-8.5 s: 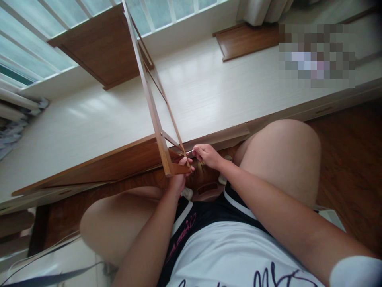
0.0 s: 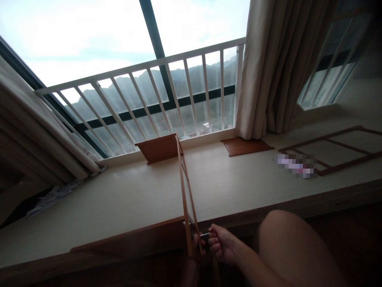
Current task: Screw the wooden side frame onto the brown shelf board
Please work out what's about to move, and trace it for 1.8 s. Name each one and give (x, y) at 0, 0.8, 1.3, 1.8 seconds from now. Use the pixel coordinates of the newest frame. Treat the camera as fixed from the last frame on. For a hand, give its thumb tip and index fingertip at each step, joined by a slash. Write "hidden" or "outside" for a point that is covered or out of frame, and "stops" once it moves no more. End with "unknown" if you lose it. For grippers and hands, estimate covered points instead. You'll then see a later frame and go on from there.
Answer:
right hand: (209, 231)/(215, 236) (209, 227)/(212, 235) (209, 236)/(206, 235) (208, 230)/(210, 243)

